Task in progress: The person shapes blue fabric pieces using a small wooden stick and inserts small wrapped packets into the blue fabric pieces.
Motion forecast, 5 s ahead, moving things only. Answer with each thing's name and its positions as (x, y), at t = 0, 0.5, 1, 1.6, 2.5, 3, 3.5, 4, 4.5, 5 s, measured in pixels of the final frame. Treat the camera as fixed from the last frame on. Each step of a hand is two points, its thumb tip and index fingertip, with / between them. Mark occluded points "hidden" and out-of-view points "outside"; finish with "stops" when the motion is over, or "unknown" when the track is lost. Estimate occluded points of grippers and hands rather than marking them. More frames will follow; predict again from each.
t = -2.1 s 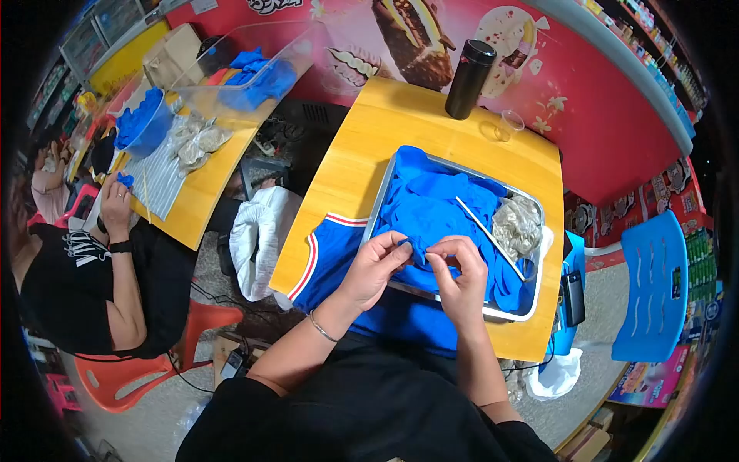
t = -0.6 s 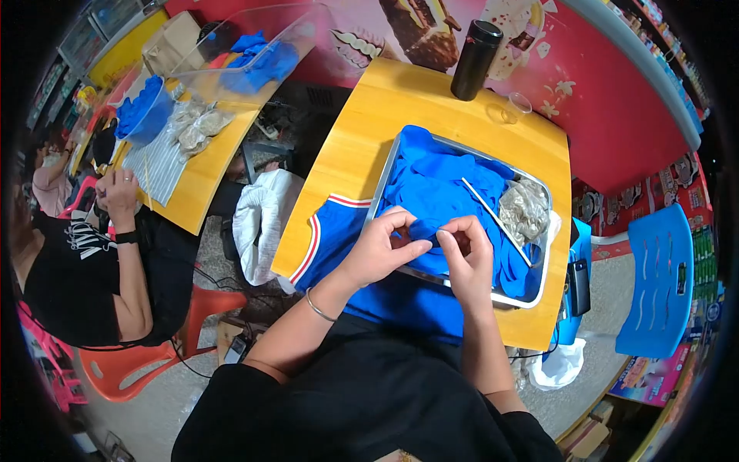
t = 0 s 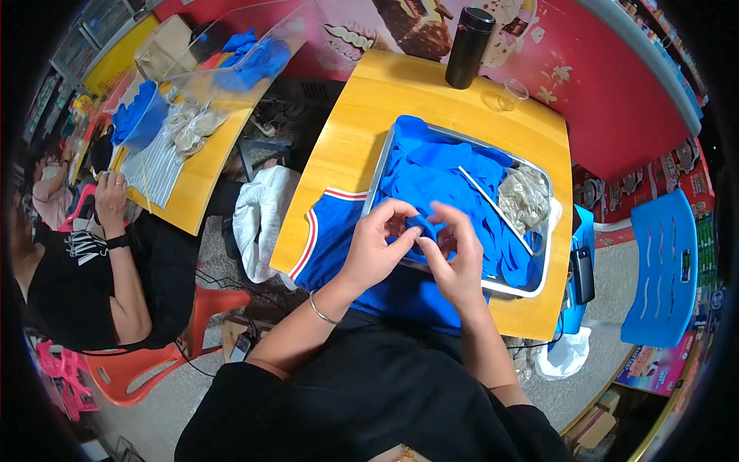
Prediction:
small blue fabric piece: (421, 226) (425, 241) (422, 238) (423, 245) (429, 235) (432, 239) (414, 234) (400, 237) (404, 249) (411, 245)
left hand: (415, 232)/(415, 216) (419, 244)/(414, 228) (416, 239)/(411, 235) (416, 247)/(414, 243) (427, 241)/(421, 236) (426, 244)/(421, 244) (400, 224)/(404, 211) (390, 234)/(395, 227) (392, 243)/(392, 240) (390, 244)/(395, 237)
right hand: (423, 236)/(434, 220) (433, 230)/(438, 228) (430, 232)/(436, 226) (427, 233)/(436, 229) (440, 244)/(437, 235) (452, 223)/(447, 225) (428, 228)/(429, 228) (419, 232)/(420, 233) (422, 238)/(423, 241) (427, 241)/(427, 242)

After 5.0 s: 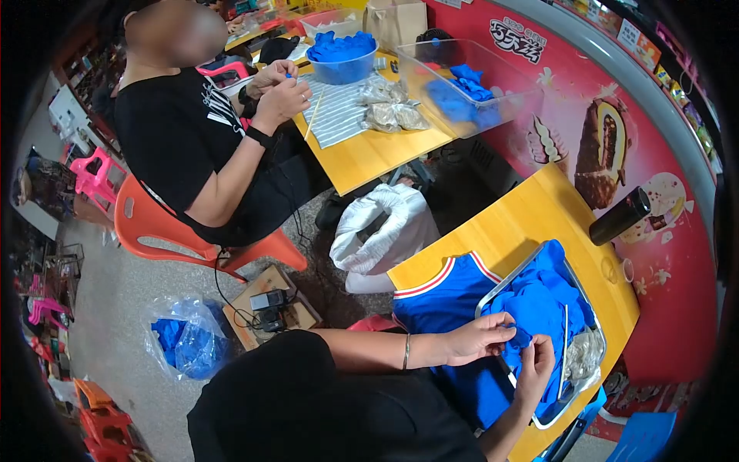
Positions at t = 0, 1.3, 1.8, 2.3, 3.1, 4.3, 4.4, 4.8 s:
small blue fabric piece: (520, 340) (509, 340) (513, 342) (516, 339) (528, 347) (531, 304) stops
thin wooden stick: (563, 351) (563, 351) (563, 351) (563, 351) (563, 351) (537, 347) (537, 347) (519, 343)
left hand: (512, 330)/(515, 328) (510, 334)/(512, 334) (508, 342)/(512, 345) (512, 328)/(522, 329) (514, 340)/(522, 314) (532, 289)/(541, 289) (532, 287)/(544, 286) (525, 282)/(543, 288)
right hand: (529, 343)/(528, 344) (511, 355)/(520, 348) (510, 350)/(522, 344) (520, 347)/(528, 345) (548, 352)/(544, 353) (560, 371)/(565, 365) (557, 371)/(563, 366) (531, 361)/(534, 354)

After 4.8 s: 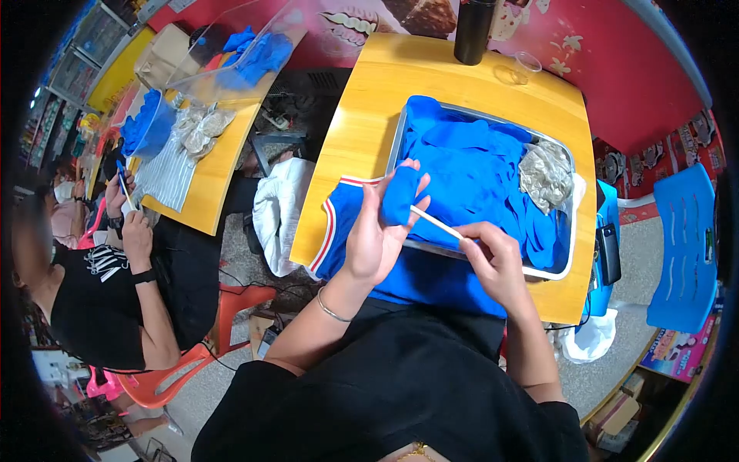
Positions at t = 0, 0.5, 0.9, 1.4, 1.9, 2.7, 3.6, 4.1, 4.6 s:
small blue fabric piece: (400, 196) (406, 210) (391, 214) (375, 229) (380, 236) (392, 238) (396, 235) (405, 238) (397, 250)
thin wooden stick: (445, 228) (442, 245) (440, 243) (441, 245) (425, 266) (436, 258) (438, 259) (441, 264) (434, 260)
left hand: (363, 182)/(405, 163) (408, 229)/(417, 173) (393, 224)/(396, 215) (396, 234)/(389, 220) (394, 238)/(378, 212) (404, 249)/(401, 219) (421, 257)/(417, 198) (422, 252)/(426, 217) (370, 240)/(414, 217)
right hand: (463, 242)/(461, 234) (462, 260)/(451, 262) (462, 260)/(458, 257) (441, 267)/(436, 263) (431, 276)/(425, 275) (442, 273)/(445, 267) (436, 272)/(432, 270) stops

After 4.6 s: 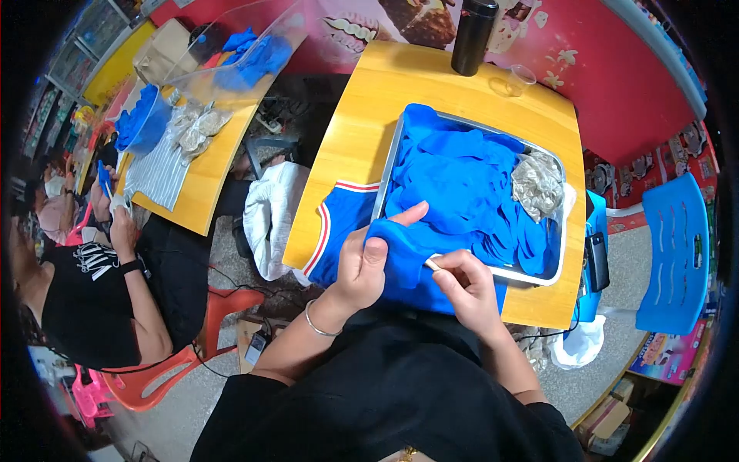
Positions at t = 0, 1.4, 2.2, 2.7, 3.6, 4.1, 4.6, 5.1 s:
small blue fabric piece: (400, 251) (404, 247) (389, 238) (406, 254) (409, 254) (403, 251) (407, 260) (410, 257)
thin wooden stick: (431, 263) (437, 262) (450, 242) (448, 253) (441, 260) (425, 279) (431, 292) (434, 281)
left hand: (375, 240)/(415, 220) (383, 245)/(418, 221) (355, 204)/(397, 220) (414, 214)/(436, 228) (405, 234)/(424, 216) (382, 233)/(409, 201) (396, 253)/(425, 219) (416, 256)/(438, 233)
right hand: (433, 274)/(432, 268) (438, 270)/(438, 264) (485, 263)/(487, 258) (469, 255)/(472, 254) (453, 273)/(454, 264) (430, 289)/(423, 287) (437, 289)/(418, 297) (435, 285)/(423, 295)

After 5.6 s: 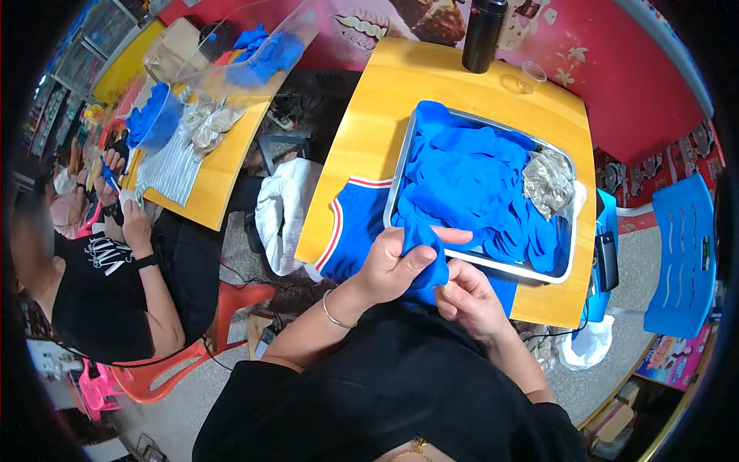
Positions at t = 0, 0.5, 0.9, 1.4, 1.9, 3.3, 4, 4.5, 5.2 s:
small blue fabric piece: (425, 254) (417, 239) (417, 245) (421, 250) (425, 252) (435, 253) (433, 256) (434, 258) (435, 266)
left hand: (433, 253)/(456, 232) (383, 208)/(421, 201) (375, 206)/(416, 213) (381, 226)/(437, 222) (393, 234)/(435, 216) (428, 229)/(440, 227) (409, 229)/(438, 212) (408, 243)/(440, 222) (424, 252)/(447, 237)
right hand: (448, 287)/(437, 287) (455, 270)/(457, 261) (457, 272)/(459, 264) (447, 292)/(441, 288) (448, 285)/(442, 279) (455, 278)/(455, 270) (448, 280)/(446, 273) (454, 272)/(457, 261) (450, 277)/(452, 269)

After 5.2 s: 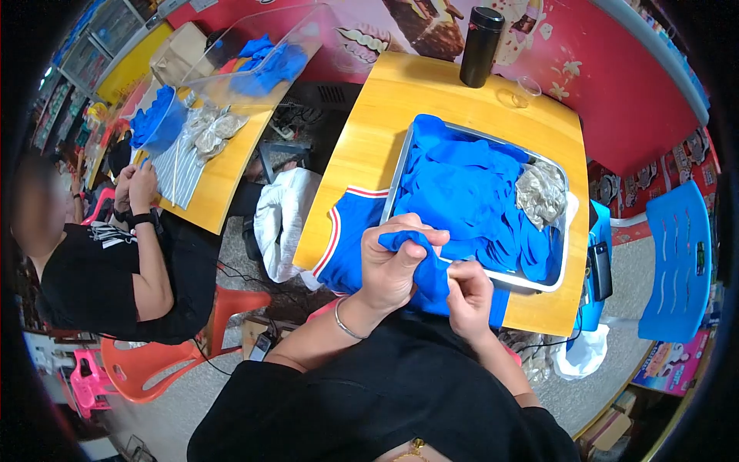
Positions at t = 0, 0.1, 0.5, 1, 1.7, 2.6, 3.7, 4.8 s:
thin wooden stick: (445, 261) (453, 266) (446, 265) hidden hidden hidden (443, 282) (446, 264)
left hand: (416, 252)/(438, 239) (419, 253)/(435, 236) (414, 245)/(414, 221) (412, 241)/(416, 217) (398, 231)/(409, 213) (409, 235)/(420, 212) (440, 275)/(449, 256) (399, 225)/(412, 219)
right hand: (442, 280)/(444, 273) (448, 269)/(451, 265) (444, 274)/(441, 269) (438, 281)/(428, 285) (434, 280)/(425, 279) (435, 274)/(435, 266) (442, 291)/(437, 286) (449, 271)/(449, 261)

